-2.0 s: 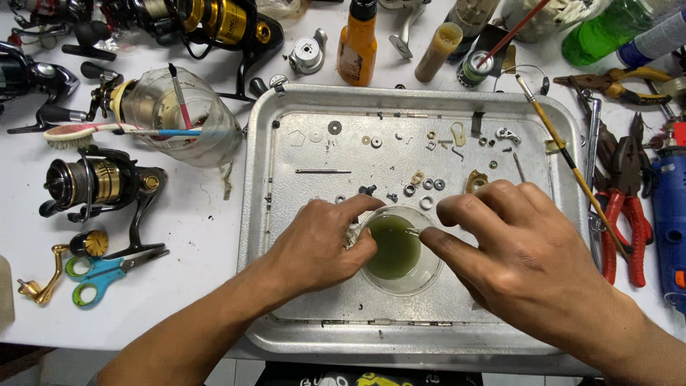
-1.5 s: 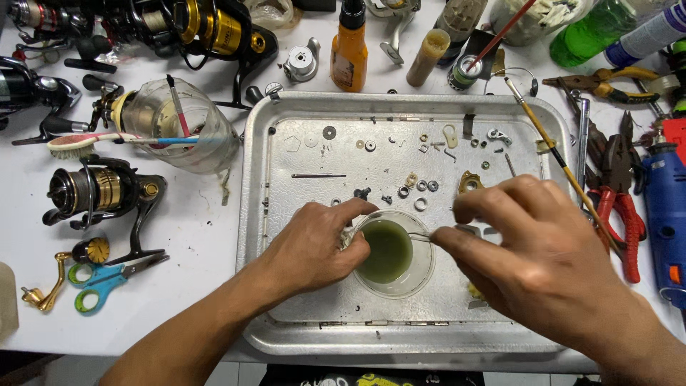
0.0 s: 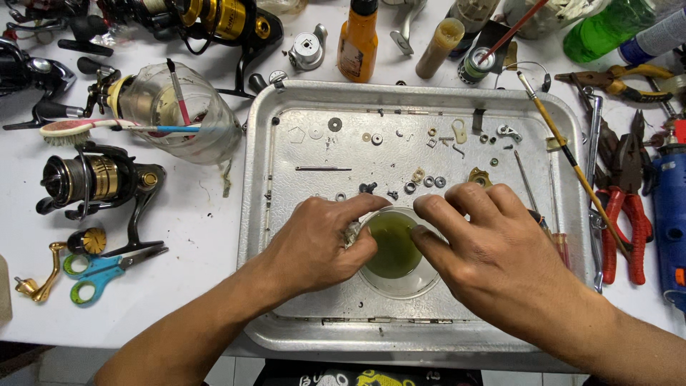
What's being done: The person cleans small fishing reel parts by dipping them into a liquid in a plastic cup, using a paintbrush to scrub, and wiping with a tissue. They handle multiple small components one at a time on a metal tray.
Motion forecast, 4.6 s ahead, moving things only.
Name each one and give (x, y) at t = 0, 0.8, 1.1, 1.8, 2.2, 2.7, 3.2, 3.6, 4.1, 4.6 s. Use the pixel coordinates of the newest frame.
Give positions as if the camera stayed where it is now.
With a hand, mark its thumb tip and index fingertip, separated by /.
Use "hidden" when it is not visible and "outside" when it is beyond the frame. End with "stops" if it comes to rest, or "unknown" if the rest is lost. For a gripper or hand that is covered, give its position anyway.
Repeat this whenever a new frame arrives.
clear plastic cup: (399, 252) (400, 252) (392, 249) (358, 240) (361, 251) (365, 246) (379, 241) stops
metal tweezers: hidden (419, 232) (456, 226) (427, 205) (411, 173) (428, 185) (403, 227) (395, 224) hidden hidden
crumpled white tissue: (350, 233) (352, 232) (346, 229) (307, 217) (317, 226) (323, 222) (325, 220) stops
left hand: (366, 231)/(390, 209) (367, 233)/(388, 209) (362, 231)/(379, 207) (325, 218)/(346, 196) (331, 231)/(353, 203) (337, 226)/(358, 200) (345, 221)/(369, 195) stops
right hand: (427, 236)/(421, 230) (442, 237)/(432, 229) (476, 235)/(473, 219) (437, 207)/(436, 198) (415, 178)/(418, 164) (437, 187)/(440, 171) (420, 228)/(425, 225) (420, 226)/(419, 229) (417, 229)/(406, 226) (415, 226)/(405, 222)

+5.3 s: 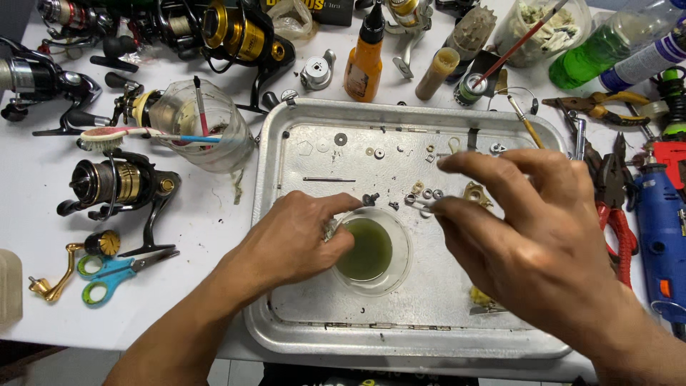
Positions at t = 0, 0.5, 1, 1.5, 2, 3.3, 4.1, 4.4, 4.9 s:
metal tweezers: (426, 207) (404, 189) (410, 223) hidden hidden hidden hidden hidden (394, 222)
right hand: (437, 213)/(443, 207) (414, 195)/(415, 182) (430, 227)/(431, 221) (398, 223)/(398, 226) (394, 225)/(394, 225) (401, 223)/(390, 225) (392, 223)/(393, 227) (390, 221)/(391, 224) (403, 228)/(410, 224)

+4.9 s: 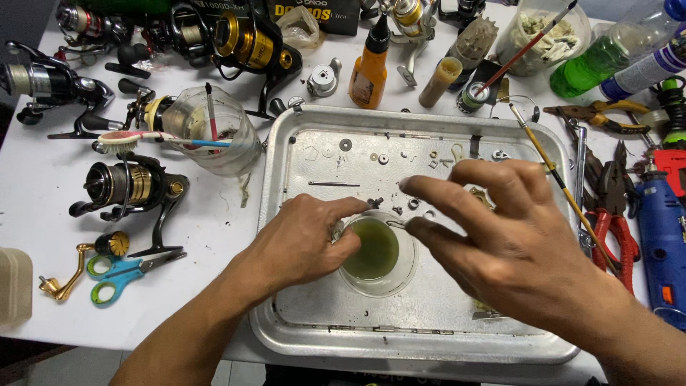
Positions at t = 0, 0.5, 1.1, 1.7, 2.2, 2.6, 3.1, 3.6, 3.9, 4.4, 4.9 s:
clear plastic cup: (375, 253) (368, 261) (366, 264) (368, 271) stops
metal tweezers: (399, 224) (426, 189) (429, 232) (460, 260) stops
crumpled white tissue: (336, 231) (334, 234) (332, 233) (328, 214) (336, 190) (346, 182) (341, 195) (341, 195) (344, 195) (388, 192) (391, 192)
left hand: (350, 234)/(368, 210) (343, 241)/(365, 218) (360, 238)/(355, 231) (369, 220)/(354, 208) (377, 186)/(369, 189) (381, 179)/(378, 184) (376, 194)/(372, 194) (375, 193)/(373, 189) (381, 191)/(379, 187) (424, 194)/(423, 185) (420, 193)/(421, 192)
right hand: (408, 229)/(415, 226) (431, 190)/(431, 182) (436, 243)/(437, 226) (415, 198)/(417, 187) (405, 194)/(415, 189) (420, 178)/(421, 189) (420, 179)/(421, 190) (426, 170)/(424, 193) (428, 166)/(439, 209) (429, 170)/(432, 218) (426, 166)/(422, 215)

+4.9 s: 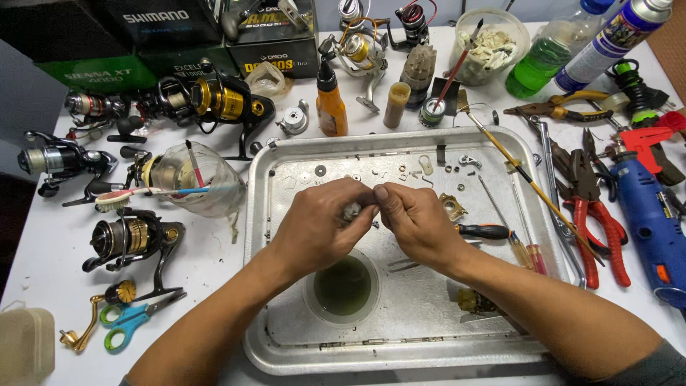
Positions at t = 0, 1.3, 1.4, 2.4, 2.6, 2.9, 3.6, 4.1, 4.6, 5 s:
crumpled white tissue: (350, 211) hidden hidden hidden hidden (334, 205) hidden hidden (320, 195) (318, 192)
tiny metal washer: hidden (370, 202) (369, 202) (372, 209) (373, 210) (369, 209) (368, 210) (368, 206) (354, 182) (350, 181)
left hand: (376, 208)/(378, 207) (361, 192)/(372, 207) (362, 196)/(373, 211) (364, 204)/(372, 223) (366, 205)/(372, 217) (368, 211)/(368, 212) (365, 200)/(375, 206) (364, 202)/(369, 214) (347, 180)/(352, 191) (343, 176)/(349, 190)
right hand: (379, 183)/(387, 228) (368, 205)/(376, 205) (370, 203)/(375, 204) (370, 210)/(373, 213) (374, 208)/(376, 203) (370, 209)/(372, 201) (373, 208)/(372, 202) (374, 202)/(370, 201) (383, 183)/(390, 190) (378, 201)/(383, 197)

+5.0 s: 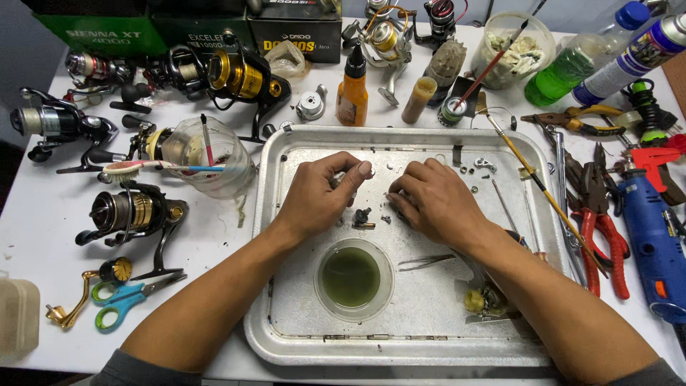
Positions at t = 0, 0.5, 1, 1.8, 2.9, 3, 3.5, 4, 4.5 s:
clear plastic cup: (354, 279) (354, 279) (355, 279) (366, 261) (368, 302) (366, 302) (369, 310) (367, 321) (366, 316)
metal tweezers: (427, 261) (427, 261) (416, 263) (419, 214) (402, 258) (398, 260) (382, 277) (377, 284) (372, 285)
crumpled white tissue: (338, 180) (339, 185) (334, 203) (327, 230) hidden hidden hidden hidden hidden
left hand: (366, 166)/(369, 182) (376, 179)/(371, 186) (341, 249)/(354, 242) (348, 234)/(362, 219) (368, 258)/(383, 257) (367, 259)/(380, 260) (371, 264)/(386, 266) (374, 274)/(385, 280) (368, 271)/(382, 275)
right hand: (392, 196)/(397, 192) (389, 201)/(390, 193) (433, 271)/(425, 254) (424, 225)/(426, 213) (415, 269)/(405, 257) (409, 273)/(397, 263) (397, 292)/(389, 279) (400, 300)/(390, 289) (392, 303)/(383, 291)

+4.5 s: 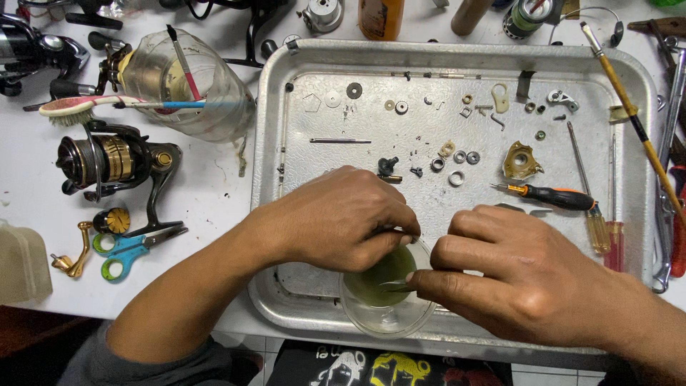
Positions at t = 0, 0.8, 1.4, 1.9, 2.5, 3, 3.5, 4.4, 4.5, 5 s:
clear plastic cup: (387, 289) (364, 300) (356, 297) (354, 294) (380, 278) (412, 242) (423, 236) (447, 230) (445, 234) (431, 267)
metal tweezers: (397, 285) hidden hidden hidden hidden (461, 238) (468, 228) (472, 201) (469, 206) (434, 236)
crumpled white tissue: hidden hidden hidden hidden hidden (360, 194) (362, 193) (372, 213) (374, 218) (378, 229)
left hand: (392, 241)/(409, 244) (389, 240)/(383, 241) (400, 234)/(388, 244) (398, 229)/(403, 238) (395, 226)/(412, 228) (402, 195)/(418, 179) (404, 191)/(413, 176) (408, 212)/(423, 164) (413, 217)/(425, 181) (410, 230)/(387, 235)
right hand: (422, 290)/(410, 274) (374, 297)/(390, 293) (369, 304)/(385, 301) (370, 293)/(382, 295) (407, 290)/(408, 278) (485, 248)/(484, 227) (489, 242)/(490, 224) (487, 214)/(475, 193) (488, 220)/(473, 195) (471, 236)/(444, 224)

